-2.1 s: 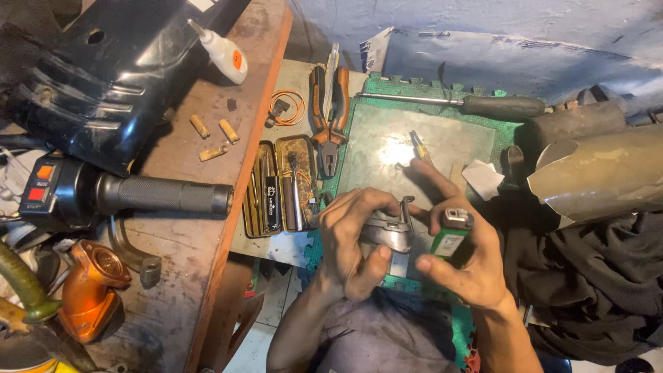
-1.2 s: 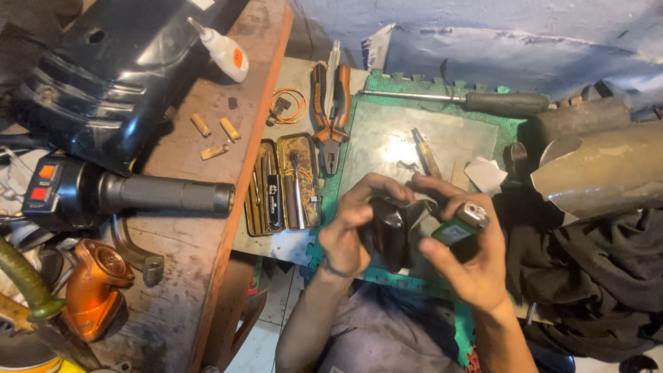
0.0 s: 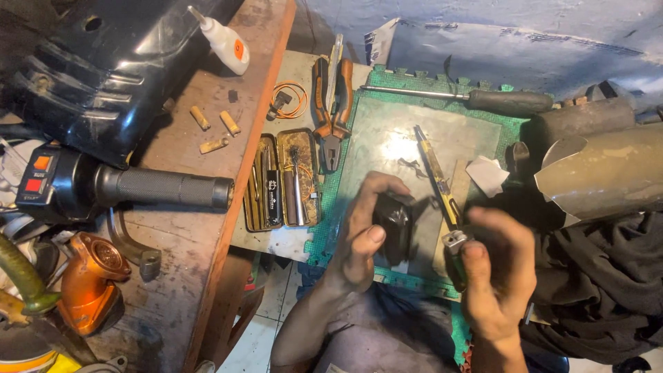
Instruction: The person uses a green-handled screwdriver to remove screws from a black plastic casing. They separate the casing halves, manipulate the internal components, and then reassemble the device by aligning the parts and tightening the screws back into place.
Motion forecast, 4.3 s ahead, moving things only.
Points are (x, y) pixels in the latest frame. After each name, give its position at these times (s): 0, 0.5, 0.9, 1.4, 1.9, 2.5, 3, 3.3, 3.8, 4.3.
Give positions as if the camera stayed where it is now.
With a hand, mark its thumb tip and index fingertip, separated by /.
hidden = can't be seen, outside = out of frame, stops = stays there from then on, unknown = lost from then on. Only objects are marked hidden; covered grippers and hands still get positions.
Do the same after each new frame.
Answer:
black plastic casing: (396, 226) (397, 210) (402, 213) (398, 227) (403, 238) (405, 251) (387, 230) (387, 230) (388, 230) (359, 196)
green lighter: (457, 257) (427, 240) (478, 238) (446, 261) (502, 268) (459, 257) (455, 219) (445, 217) (428, 214) (413, 212)
yellow utility knife: (438, 178) (438, 178) (438, 178) (438, 178) (438, 178) (438, 178) (438, 178) (438, 178) (438, 178) (417, 143)
left hand: (382, 234)/(399, 196) (392, 227)/(392, 184) (399, 227)/(401, 188) (408, 243)/(403, 205) (382, 211)/(393, 201) (387, 226)/(401, 210) (361, 223)/(388, 192) (363, 226)/(387, 194) (371, 242)/(380, 216) (383, 218)/(351, 174)
right hand: (472, 244)/(484, 217) (437, 225)/(441, 221) (434, 229)/(447, 193) (418, 228)/(427, 226) (448, 250)/(457, 244) (416, 240)/(430, 219) (435, 220)/(453, 195) (415, 225)/(418, 201) (408, 219)/(412, 196) (429, 187)/(438, 130)

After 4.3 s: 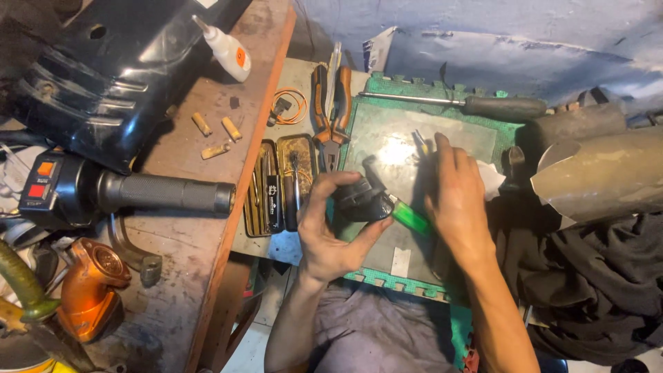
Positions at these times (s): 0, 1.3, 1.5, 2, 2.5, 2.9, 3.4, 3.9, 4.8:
black plastic casing: (363, 199) (406, 222) (410, 206) (371, 152) (382, 161) stops
yellow utility knife: (423, 147) (468, 215) (467, 226) (462, 230) (425, 179) (412, 153) (412, 154) (408, 156) (405, 164)
left hand: (387, 221)/(356, 177) (392, 194)/(415, 164) (364, 194)/(389, 177) (354, 148)/(353, 99) (367, 142)/(352, 112) (374, 143)/(354, 112) (388, 152)/(359, 119) (383, 149)/(354, 115) (376, 146)/(350, 114)
right hand: (432, 191)/(440, 134) (436, 208)/(448, 195) (457, 197)/(463, 201) (474, 224)/(468, 216) (422, 166)/(421, 147) (415, 168)/(414, 144) (414, 171)/(414, 147) (407, 172)/(409, 146) (405, 178)/(408, 154)

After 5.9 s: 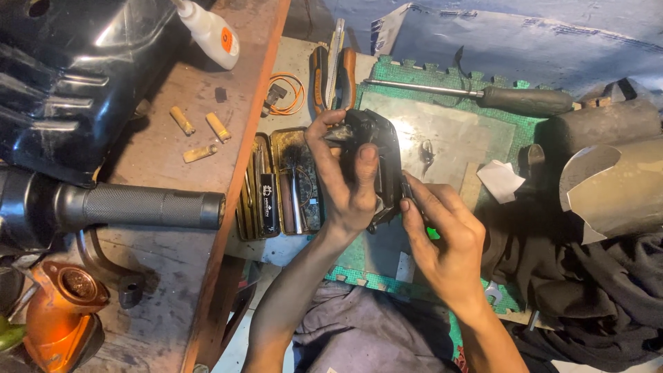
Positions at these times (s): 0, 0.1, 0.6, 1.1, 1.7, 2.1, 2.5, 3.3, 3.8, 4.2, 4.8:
black plastic casing: (376, 166) (376, 166) (376, 166) (374, 166) (370, 165) (369, 165) (351, 158) (359, 184) (363, 205) (364, 187) (371, 185)
yellow utility knife: (412, 197) (412, 199) (411, 210) (410, 218) (408, 222) (408, 223) (413, 237) (424, 264) (432, 279) (407, 263) (447, 244)
left hand: (369, 149)/(341, 113) (368, 148)/(340, 113) (364, 149)/(336, 115) (361, 149)/(337, 115) (354, 148)/(328, 114) (352, 146)/(327, 113) (307, 123)/(318, 107) (319, 158)/(304, 137) (310, 183)/(295, 153) (310, 154)/(365, 152) (327, 151)/(370, 154)
right hand: (407, 202)/(408, 176) (406, 205)/(406, 177) (404, 216)/(407, 186) (405, 226)/(405, 195) (401, 232)/(402, 200) (400, 234)/(403, 200) (386, 249)/(386, 224) (408, 238)/(417, 232) (413, 251)/(430, 250) (399, 246)/(406, 229) (408, 221)/(420, 210)

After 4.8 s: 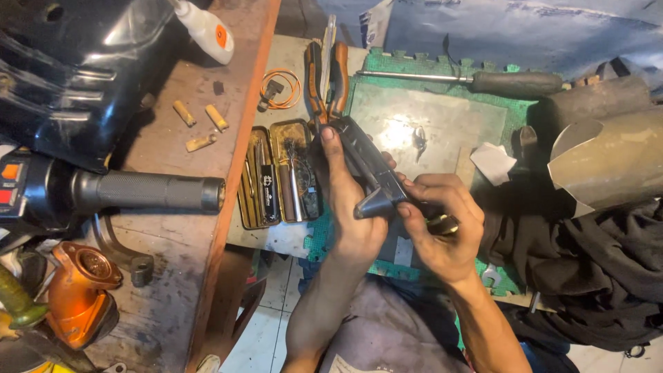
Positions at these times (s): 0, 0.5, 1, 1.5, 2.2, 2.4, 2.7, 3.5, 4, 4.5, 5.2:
black plastic casing: (365, 169) (355, 159) (359, 159) (357, 161) (363, 157) (362, 157) (365, 159) (371, 155) (362, 163) (357, 180) (361, 168)
yellow utility knife: (439, 223) (433, 219) (423, 229) (416, 227) (418, 231) (416, 231) (414, 231) (408, 228) (439, 228) (441, 230) (436, 263)
left hand: (321, 138)/(364, 141) (312, 128)/(298, 114) (333, 137)/(295, 115) (336, 134)/(299, 116) (332, 124)/(314, 113) (327, 125)/(316, 114) (328, 120)/(322, 113) (329, 118)/(321, 122) (317, 142)/(296, 150) (345, 170)/(293, 154) (352, 161)/(309, 136)
right hand: (401, 202)/(412, 191) (419, 209)/(422, 187) (412, 222)/(406, 183) (406, 225)/(402, 185) (404, 218)/(410, 184) (402, 219)/(408, 183) (404, 217)/(410, 182) (400, 216)/(409, 184) (408, 211)/(423, 195) (421, 215)/(426, 208) (422, 252)/(423, 247)

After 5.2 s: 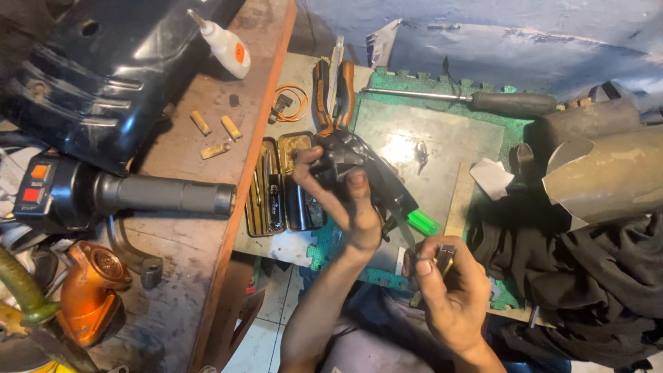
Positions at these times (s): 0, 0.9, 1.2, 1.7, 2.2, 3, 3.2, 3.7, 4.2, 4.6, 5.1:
black plastic casing: (365, 178) (392, 202) (394, 197) (380, 196) (388, 212) (394, 219) (399, 220) (384, 216) (381, 210) (347, 201) (373, 208)
green lighter: (421, 222) (421, 222) (421, 222) (421, 222) (421, 222) (421, 222) (421, 222) (421, 222) (421, 222) (411, 209) (430, 210)
yellow utility knife: (435, 271) (463, 252) (475, 251) (438, 294) (465, 237) (450, 249) (457, 239) (454, 222) (429, 163) (445, 164) (445, 164)
left hand: (357, 171)/(317, 148) (422, 225)/(366, 175) (421, 213)/(359, 166) (380, 200)/(328, 152) (401, 220)/(376, 156) (392, 225)/(387, 162) (396, 225)/(397, 170) (373, 201)/(386, 152) (370, 208)/(370, 148) (339, 203)/(327, 140) (375, 219)/(363, 152)
right hand: (421, 260)/(422, 256) (428, 232)/(447, 212) (422, 233)/(444, 233) (387, 285)/(411, 285) (440, 222)/(455, 215) (432, 225)/(433, 214) (428, 226)/(433, 220) (456, 213)/(441, 192) (422, 203)/(428, 169) (417, 227)/(422, 190) (424, 226)/(438, 180)

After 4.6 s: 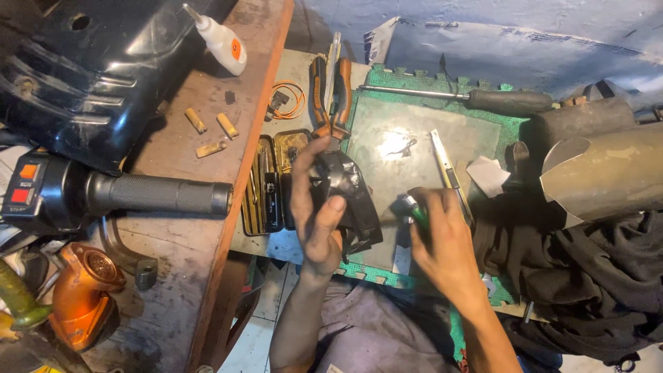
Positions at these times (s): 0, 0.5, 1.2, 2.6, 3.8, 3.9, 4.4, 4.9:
black plastic casing: (347, 202) (373, 208) (378, 204) (397, 223) (385, 220) (385, 220) (384, 234) (389, 216)
green lighter: (413, 210) (437, 213) (434, 225) (476, 226) (460, 240) (478, 230) hidden hidden
yellow utility knife: (449, 174) (449, 174) (449, 174) (449, 174) (449, 174) (449, 174) (449, 174) (466, 169)
left hand: (339, 204)/(326, 140) (375, 220)/(362, 152) (389, 225)/(372, 159) (388, 211)/(393, 164) (385, 215)/(374, 163) (371, 202)/(379, 156) (375, 215)/(383, 158) (407, 257)/(371, 158)
right hand: (414, 226)/(420, 189) (423, 226)/(437, 179) (428, 238)/(436, 210) (427, 213)/(427, 206) (417, 237)/(426, 209) (434, 224)/(445, 196) (423, 197)/(434, 172) (455, 182)/(468, 146)

